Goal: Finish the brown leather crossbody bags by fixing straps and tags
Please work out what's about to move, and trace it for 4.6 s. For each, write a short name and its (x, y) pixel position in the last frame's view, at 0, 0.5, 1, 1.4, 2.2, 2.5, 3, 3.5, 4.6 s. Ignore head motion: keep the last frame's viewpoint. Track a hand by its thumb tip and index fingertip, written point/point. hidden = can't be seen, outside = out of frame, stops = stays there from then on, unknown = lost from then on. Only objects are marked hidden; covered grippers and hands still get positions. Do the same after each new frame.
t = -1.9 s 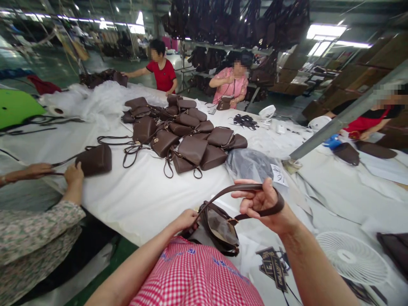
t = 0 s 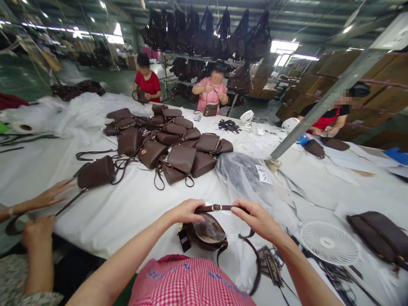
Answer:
brown leather crossbody bag: (207, 232) (208, 230) (208, 232) (206, 233) (206, 235) (204, 233) (207, 231) (212, 224) (214, 231)
left hand: (208, 222)/(203, 216) (177, 182)/(184, 182) (210, 190)/(210, 203) (201, 209)/(197, 201) (173, 178)/(175, 188) (196, 189)/(191, 192) (208, 207)/(203, 207) (209, 211)/(198, 208) (210, 229)/(209, 225)
right hand: (230, 208)/(233, 216) (233, 223)/(240, 236) (208, 201)/(215, 214) (226, 210)/(231, 218) (213, 219)/(216, 230) (221, 211)/(224, 222) (214, 211)/(219, 214) (247, 222)/(244, 220) (207, 223)/(204, 215)

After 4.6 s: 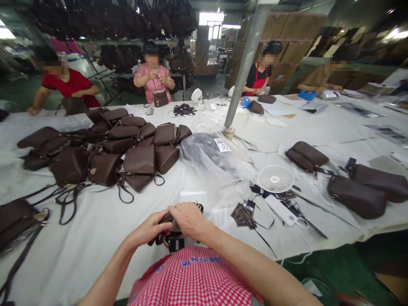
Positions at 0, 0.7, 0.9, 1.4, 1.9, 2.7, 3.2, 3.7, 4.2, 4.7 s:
brown leather crossbody bag: (182, 224) (180, 213) (179, 215) (173, 221) (177, 215) (180, 212) (176, 214) (175, 219) stops
white paper tie strip: (193, 194) (190, 196) (190, 200) (187, 217) (187, 214) (186, 205) (184, 210) (181, 200) (184, 207) (185, 206)
left hand: (175, 226)/(176, 221) (165, 201)/(161, 210) (168, 198)/(162, 206) (170, 201)/(168, 204) (175, 208)/(169, 190) (181, 204)/(171, 186) (170, 197)/(166, 209) (172, 201)/(175, 209) (174, 204)/(180, 202) (175, 207)/(178, 205)
right hand: (174, 220)/(170, 213) (196, 195)/(194, 194) (195, 194)/(192, 194) (178, 216)/(183, 222) (173, 211)/(176, 219) (177, 196)/(181, 207) (174, 213)/(176, 213) (173, 209)/(172, 209) (173, 205)/(179, 209) (175, 204)/(181, 204)

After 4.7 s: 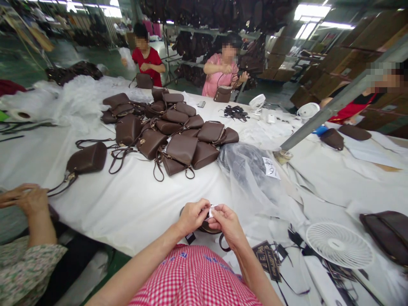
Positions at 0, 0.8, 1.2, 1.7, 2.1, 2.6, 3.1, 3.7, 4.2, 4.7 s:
white paper tie strip: (212, 212) (209, 207) (208, 209) (204, 206) (199, 207) (201, 209) (206, 218) (198, 215) (209, 222) (205, 212)
white paper tie strip: hidden hidden hidden hidden hidden (197, 232) (233, 244) hidden hidden (260, 246)
left hand: (207, 210)/(210, 209) (206, 204)/(206, 205) (206, 206)/(209, 206) (204, 201)/(203, 202) (199, 195)/(196, 198) (197, 195)/(195, 196) (197, 194)/(194, 197) (195, 191)/(193, 194) (195, 191)/(193, 195) (195, 192)/(195, 189)
right hand: (212, 209)/(213, 211) (208, 210)/(210, 208) (208, 209)/(209, 211) (209, 212)/(208, 216) (207, 221)/(203, 226) (214, 225)/(215, 232) (247, 235)/(254, 245) (201, 245)/(198, 239) (238, 229)/(236, 226) (214, 210)/(212, 222)

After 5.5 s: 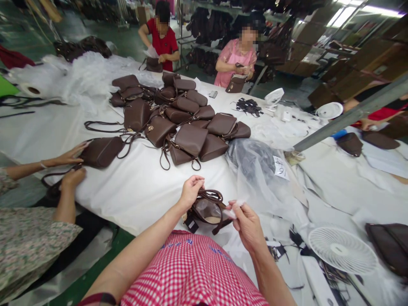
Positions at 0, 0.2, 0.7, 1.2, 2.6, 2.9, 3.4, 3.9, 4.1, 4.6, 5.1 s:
brown leather crossbody bag: (207, 211) (209, 213) (211, 215) (212, 217) (217, 209) (217, 208) (212, 210) (212, 212) stops
white paper tie strip: (228, 213) (232, 224) (227, 208) (222, 203) (216, 219) (216, 220) (221, 210) (223, 197) (219, 201) stops
left hand: (205, 181)/(204, 181) (205, 181)/(204, 182) (216, 202)/(218, 206) (218, 205)/(217, 209) (212, 193)/(213, 177) (214, 195)/(218, 197) (214, 191)/(214, 197) (212, 196)/(216, 193) (213, 199)/(217, 196) (214, 199)/(216, 199) (213, 201)/(217, 202)
right hand: (235, 205)/(230, 205) (231, 209)/(231, 207) (238, 200)/(235, 193) (232, 197)/(229, 185) (216, 194)/(213, 200) (216, 193)/(213, 198) (212, 206)/(214, 206) (226, 198)/(223, 199) (218, 201)/(223, 195) (215, 203)/(219, 200) (221, 200)/(223, 200)

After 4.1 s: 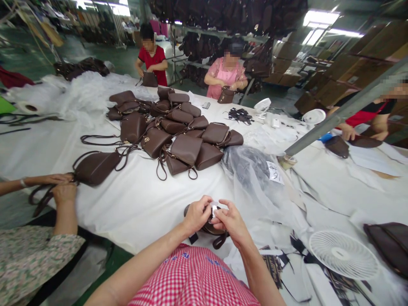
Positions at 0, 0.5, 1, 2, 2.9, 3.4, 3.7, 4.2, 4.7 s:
brown leather crossbody bag: (209, 223) (209, 223) (210, 224) (217, 223) (211, 227) (209, 241) (208, 233) (204, 235) (207, 239)
white paper tie strip: (215, 209) (214, 212) (214, 211) (216, 196) (209, 206) (210, 244) (213, 226) (205, 216) (210, 214)
left hand: (209, 207)/(213, 204) (210, 207)/(212, 207) (209, 210)/(213, 210) (213, 219)/(222, 210) (206, 207)/(207, 191) (202, 221)/(202, 225) (193, 221)/(196, 229) (202, 262)/(208, 254) (203, 241)/(208, 243)
right hand: (213, 209)/(219, 203) (211, 211)/(215, 208) (216, 207)/(219, 208) (215, 190)/(215, 189) (223, 221)/(213, 215) (226, 260)/(210, 248) (220, 240)/(211, 230) (211, 224)/(208, 221) (212, 222)/(209, 220)

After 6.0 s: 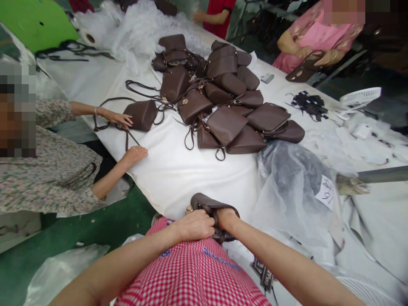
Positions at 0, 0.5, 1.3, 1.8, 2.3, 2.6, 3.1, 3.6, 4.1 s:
brown leather crossbody bag: (214, 214) (212, 213) (221, 209) (215, 210) (213, 211) (214, 210) (213, 210) stops
left hand: (213, 232)/(208, 234) (214, 230)/(207, 230) (221, 208)/(218, 208) (215, 219)/(211, 218) (211, 221)/(209, 218) (207, 224)/(207, 219) (209, 224)/(213, 223) unknown

